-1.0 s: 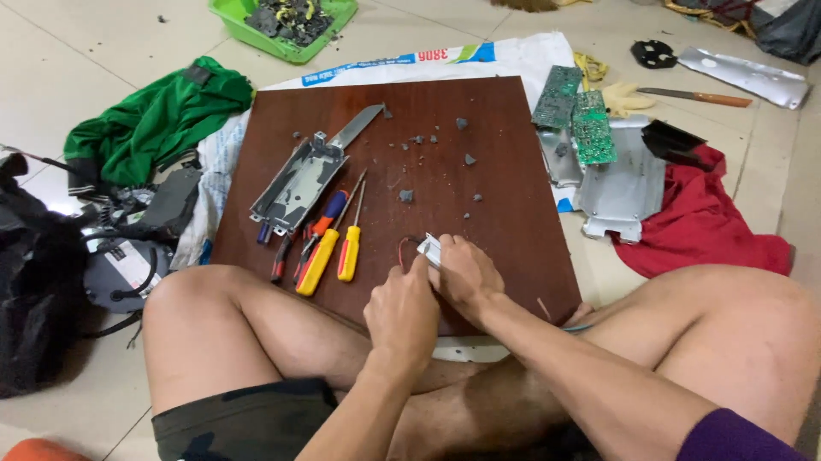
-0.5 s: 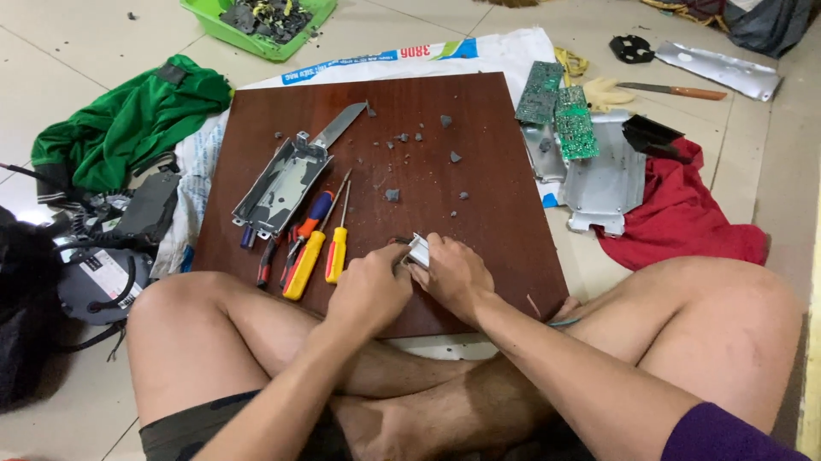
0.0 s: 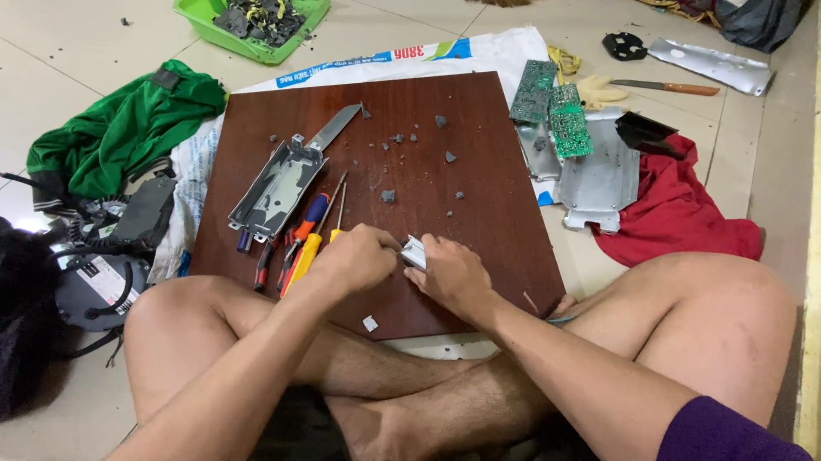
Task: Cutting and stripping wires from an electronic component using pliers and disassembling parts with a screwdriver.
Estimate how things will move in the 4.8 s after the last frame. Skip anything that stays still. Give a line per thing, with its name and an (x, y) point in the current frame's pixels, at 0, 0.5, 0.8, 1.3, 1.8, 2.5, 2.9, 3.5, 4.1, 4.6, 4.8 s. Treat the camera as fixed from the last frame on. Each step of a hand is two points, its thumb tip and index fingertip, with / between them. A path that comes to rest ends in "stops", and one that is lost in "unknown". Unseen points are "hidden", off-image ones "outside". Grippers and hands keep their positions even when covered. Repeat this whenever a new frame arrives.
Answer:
left hand: (385, 255)/(399, 258) (393, 258)/(400, 258) (409, 285)/(410, 264) (401, 268)/(409, 260) (407, 275)/(408, 263) (401, 274)/(404, 264) (400, 276)/(406, 262) (410, 275)/(408, 262) (402, 270)/(406, 259) (389, 252)/(394, 247) (396, 265)/(400, 254)
right hand: (414, 274)/(431, 257) (418, 272)/(431, 257) (421, 270)/(432, 253) (422, 270)/(431, 253) (430, 237)/(420, 263) (413, 268)/(431, 252) (413, 270)/(430, 254) (420, 267)/(432, 255) (417, 265)/(431, 251) (411, 266)/(431, 251) (410, 269)/(428, 253)

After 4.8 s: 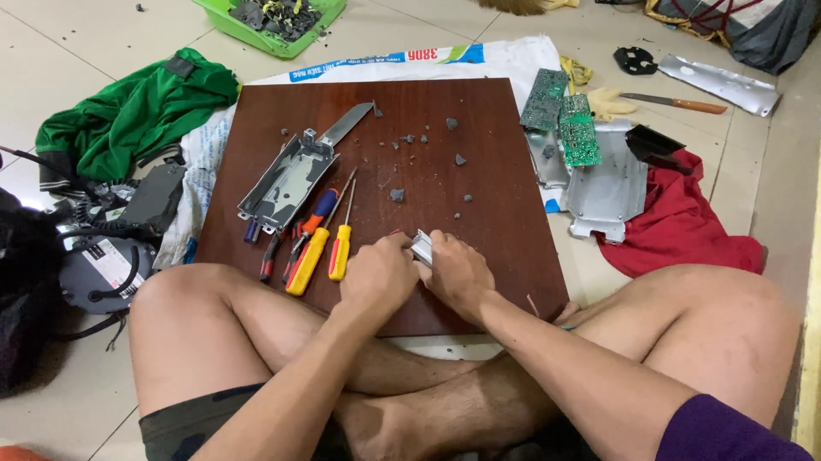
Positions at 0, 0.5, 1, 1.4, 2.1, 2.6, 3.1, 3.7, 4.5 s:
silver metal electronic module with wires: (428, 254) (428, 259) (426, 258) (426, 259) (429, 254) (432, 264) stops
left hand: (408, 262)/(412, 251) (402, 266)/(411, 259) (402, 273)/(405, 261) (394, 270)/(405, 261) (402, 261)/(410, 254) (399, 274)/(408, 264) (401, 293)/(404, 280) (383, 291)/(397, 291) (404, 290)/(409, 283)
right hand: (421, 267)/(439, 252) (419, 273)/(436, 255) (415, 274)/(432, 257) (414, 274)/(432, 258) (417, 268)/(434, 254) (420, 280)/(429, 254) (412, 291)/(432, 268) (413, 290)/(436, 271) (414, 285)/(440, 265)

